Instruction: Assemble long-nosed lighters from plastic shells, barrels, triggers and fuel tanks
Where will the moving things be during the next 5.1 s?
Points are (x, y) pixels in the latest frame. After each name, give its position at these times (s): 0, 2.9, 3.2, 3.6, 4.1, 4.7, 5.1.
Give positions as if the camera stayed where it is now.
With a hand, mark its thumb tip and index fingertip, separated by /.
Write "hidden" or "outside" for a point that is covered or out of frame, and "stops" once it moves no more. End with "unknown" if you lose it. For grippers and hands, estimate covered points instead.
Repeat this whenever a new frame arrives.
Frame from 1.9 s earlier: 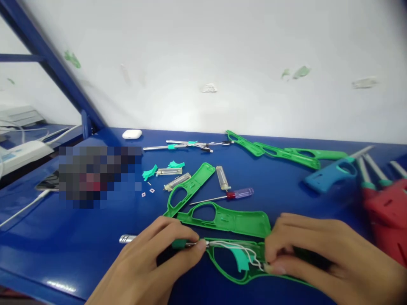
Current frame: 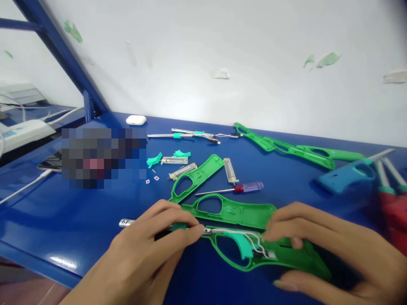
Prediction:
green lighter shell half with teal trigger: (267, 252) hidden hidden (271, 262) (265, 264) (269, 265) (273, 267)
metal barrel with teal collar and wires: (178, 227) (177, 240) (176, 243) (178, 240) (178, 243) (180, 242) (182, 239)
left hand: (174, 230)/(205, 236) (169, 241)/(204, 251) (176, 242)/(204, 259) (188, 246)/(206, 255) (178, 240)/(209, 258) (189, 245)/(215, 251) (216, 235)/(217, 221)

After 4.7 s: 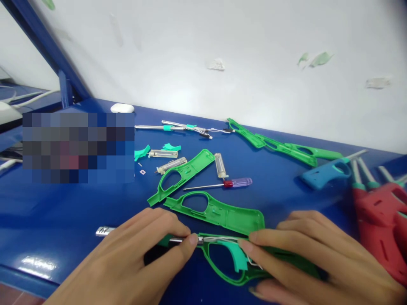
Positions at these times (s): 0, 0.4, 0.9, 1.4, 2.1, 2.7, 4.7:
clear fuel tank: (163, 153) (163, 153) (163, 153) (159, 154) (245, 167) (268, 177) (262, 186)
left hand: (174, 242)/(200, 247) (202, 231)/(204, 217) (124, 173)/(137, 169) (152, 159)/(150, 143) (154, 177)/(156, 163) (152, 144)/(155, 152) (165, 161)/(167, 166)
right hand: (267, 271)/(244, 252) (276, 227)/(256, 221) (281, 210)/(262, 210) (163, 165)/(159, 151) (246, 173)/(236, 163) (270, 169)/(253, 171) (263, 191)/(253, 183)

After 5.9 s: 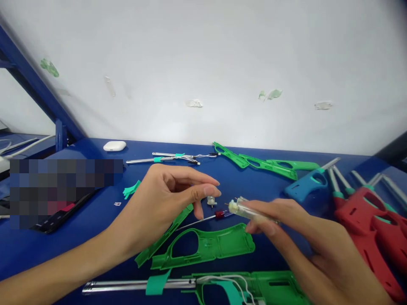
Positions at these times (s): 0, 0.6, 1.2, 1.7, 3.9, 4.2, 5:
clear fuel tank: (252, 213) (250, 225) (253, 228) (249, 225) (240, 243) (254, 228) (282, 243)
right hand: (259, 218)/(238, 209) (254, 236)/(240, 225) (260, 232)/(243, 220) (259, 229)/(242, 221) (260, 251)/(232, 234) (262, 234)/(246, 226) (294, 255)/(276, 266)

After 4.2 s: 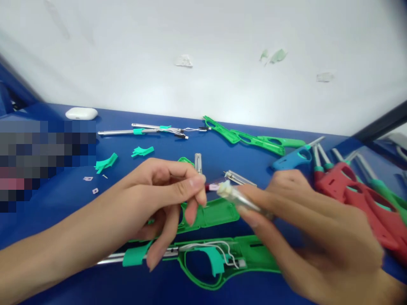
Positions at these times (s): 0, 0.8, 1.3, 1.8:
clear fuel tank: (242, 199) (265, 213) (262, 214) (260, 215)
left hand: (225, 182)/(194, 218) (206, 216)/(204, 244) (177, 234)/(201, 253) (199, 256)/(210, 263)
right hand: (248, 205)/(233, 198) (277, 223)/(258, 233) (273, 222)/(259, 234) (271, 222)/(252, 232)

